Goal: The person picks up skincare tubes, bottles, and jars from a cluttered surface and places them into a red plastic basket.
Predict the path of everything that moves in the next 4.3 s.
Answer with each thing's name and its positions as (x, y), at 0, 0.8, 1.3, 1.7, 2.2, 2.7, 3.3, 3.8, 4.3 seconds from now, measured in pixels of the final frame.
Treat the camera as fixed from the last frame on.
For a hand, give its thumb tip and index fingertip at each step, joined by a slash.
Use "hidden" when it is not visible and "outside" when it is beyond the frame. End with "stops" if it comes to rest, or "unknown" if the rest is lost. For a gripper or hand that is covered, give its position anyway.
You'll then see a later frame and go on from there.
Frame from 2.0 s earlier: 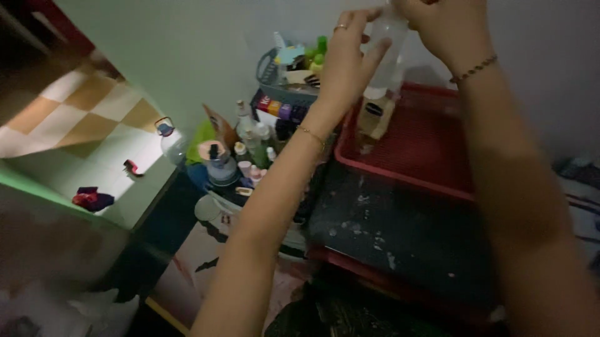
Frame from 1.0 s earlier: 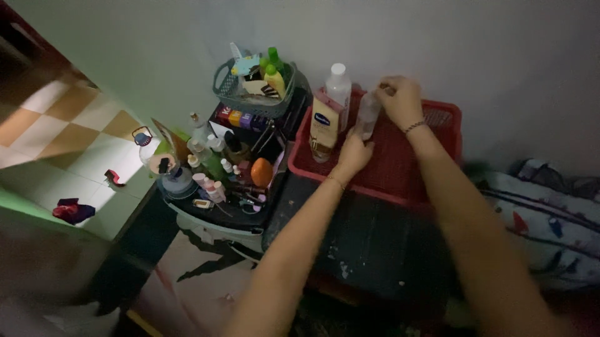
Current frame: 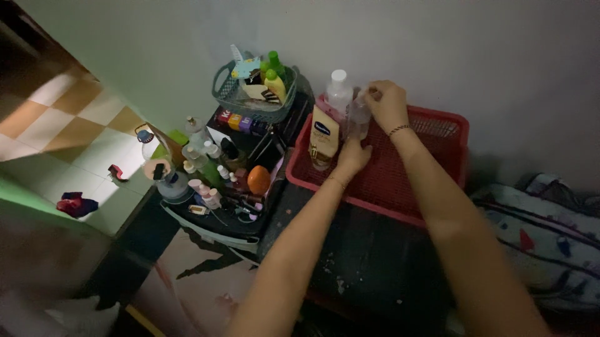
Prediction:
clear plastic bottle: (357, 117) (359, 100) stops
orange Vaseline tube: (169, 146) (169, 146) (169, 146) (169, 146) (169, 146) (161, 135) (151, 127) (112, 90) (177, 82)
left hand: (370, 146)/(357, 123) (370, 141)/(366, 123) (281, 116)/(282, 97) (183, 113)/(181, 98) (121, 125)/(119, 115) (155, 134)/(153, 126) (150, 131)/(145, 120) (147, 124)/(107, 97) (203, 116)/(162, 84)
right hand: (364, 94)/(369, 86) (370, 79)/(374, 70) (279, 59)/(280, 47) (193, 84)/(194, 74) (151, 124)/(158, 114) (151, 125)/(161, 122) (138, 110)/(149, 109) (106, 67)/(120, 68) unknown

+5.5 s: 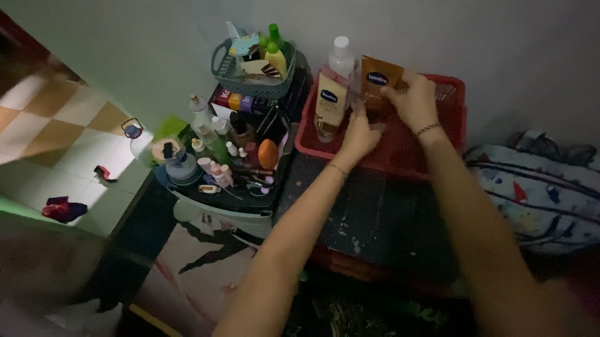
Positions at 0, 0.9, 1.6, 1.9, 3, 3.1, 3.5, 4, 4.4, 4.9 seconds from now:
orange Vaseline tube: (378, 89) (360, 85) (360, 84) (357, 83) (360, 66) stops
small clear bottle with gold cap: (189, 106) (189, 106) (189, 106) (189, 106) (189, 106) (189, 106) (189, 106) (199, 109) (192, 97) (178, 67)
left hand: (383, 124)/(364, 98) (371, 116)/(355, 98) (371, 117)/(359, 100) (374, 115)/(364, 102) (185, 78)/(184, 69) (176, 80)/(173, 71) (183, 94)/(181, 88) (203, 101)/(194, 96) (200, 93)/(191, 87) (181, 59)/(174, 49)
right hand: (382, 89)/(392, 80) (366, 84)/(372, 72) (365, 88)/(373, 76) (369, 73)/(379, 61) (193, 62)/(192, 50) (190, 66)/(190, 53) (194, 84)/(196, 71) (199, 94)/(197, 87) (195, 86)/(194, 80) (185, 49)/(187, 41)

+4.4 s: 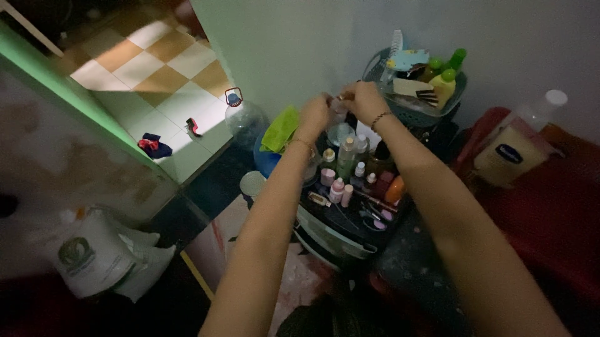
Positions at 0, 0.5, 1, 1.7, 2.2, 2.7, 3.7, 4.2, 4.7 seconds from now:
small clear bottle with gold cap: (337, 114) (358, 89) (450, 89) (584, 172) (557, 207) (526, 200) (517, 191) stops
left hand: (339, 109)/(330, 99) (358, 79)/(353, 65) (453, 77)/(452, 49) (592, 161)/(590, 130) (558, 197)/(557, 180) (505, 202)/(502, 189) (496, 201)/(498, 186) (526, 204)/(526, 189) (515, 155)/(515, 137)
right hand: (343, 103)/(343, 96) (368, 70)/(373, 63) (476, 59)/(485, 45) outside (578, 191)/(587, 182) (551, 191)/(556, 183) (537, 180)/(543, 173) (569, 166)/(580, 159) (538, 129)/(538, 119)

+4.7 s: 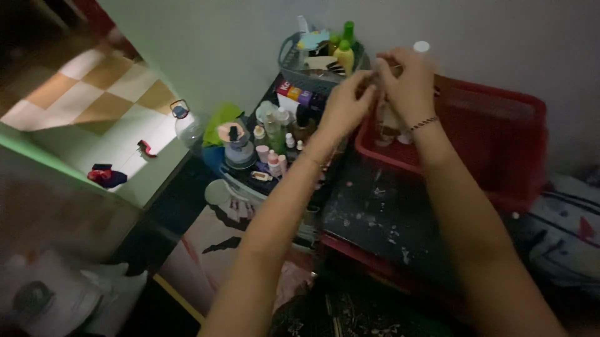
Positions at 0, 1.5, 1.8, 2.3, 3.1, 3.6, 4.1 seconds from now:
dark blue jar with light blue lid: (266, 112) (264, 110) (262, 106) (253, 96) (320, 78) (415, 118) (481, 148)
left hand: (373, 86)/(372, 73) (260, 104)/(260, 99) (263, 103)/(259, 100) (243, 90)/(232, 74) (331, 86)/(308, 54) (423, 128)/(409, 93) (489, 161)/(478, 126)
right hand: (380, 60)/(381, 54) (269, 104)/(266, 97) (263, 102)/(262, 95) (253, 84)/(258, 75) (317, 49)/(332, 35) (424, 99)/(440, 81) (489, 133)/(501, 122)

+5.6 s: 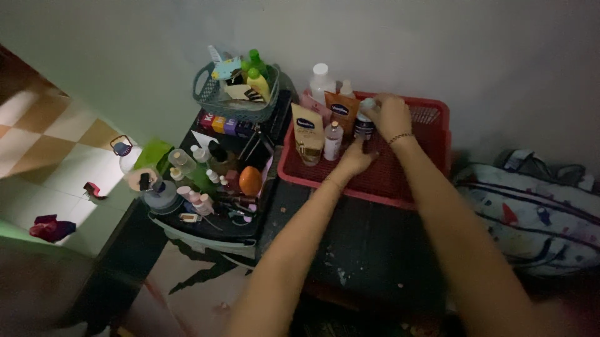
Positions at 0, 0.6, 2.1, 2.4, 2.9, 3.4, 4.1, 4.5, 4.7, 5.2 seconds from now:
dark blue jar with light blue lid: (366, 122) (364, 123) (377, 110) stops
white skincare tube: (202, 140) (202, 140) (202, 140) (202, 140) (204, 133) (201, 130) (195, 91) (260, 110) (302, 124) (373, 145)
left hand: (377, 153)/(361, 133) (374, 150)/(359, 129) (160, 117)/(160, 110) (173, 120)/(175, 116) (187, 119)/(191, 118) (181, 116)/(183, 112) (184, 106)/(175, 91) (245, 119)/(245, 109) (286, 131)/(286, 121) (356, 151)/(354, 141)
right hand: (363, 110)/(375, 106) (361, 111)/(374, 104) (191, 107)/(198, 104) (196, 118)/(203, 114) (205, 127)/(212, 121) (209, 113)/(217, 117) (199, 67)/(208, 62) (261, 86)/(271, 81) (305, 101)/(314, 98) (386, 134)/(388, 127)

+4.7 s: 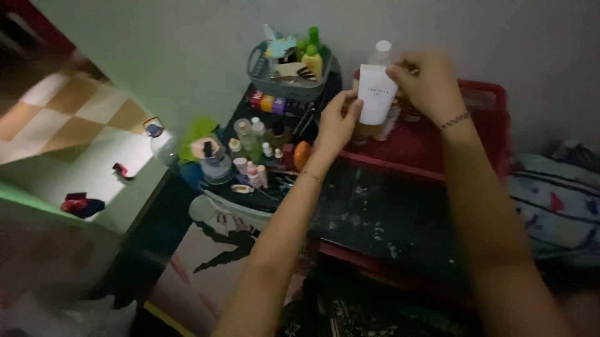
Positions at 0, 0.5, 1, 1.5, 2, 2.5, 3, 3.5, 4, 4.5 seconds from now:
white skincare tube: (377, 95) (439, 120) (435, 123) (430, 122) (425, 120) (426, 119) (425, 114) stops
left hand: (360, 101)/(359, 93) (421, 125)/(418, 117) (428, 139)/(420, 125) (426, 139)/(419, 125) (422, 141)/(410, 125) (424, 139)/(414, 126) (428, 125)/(428, 113) (342, 113)/(341, 101) (275, 139)/(269, 126) (277, 150)/(268, 132)
right hand: (390, 69)/(395, 68) (458, 106)/(458, 100) (455, 114)/(457, 108) (449, 112)/(450, 109) (444, 109)/(445, 105) (443, 110)/(446, 103) (459, 82)/(458, 79) (364, 89)/(363, 80) (287, 128)/(289, 112) (276, 135)/(280, 116)

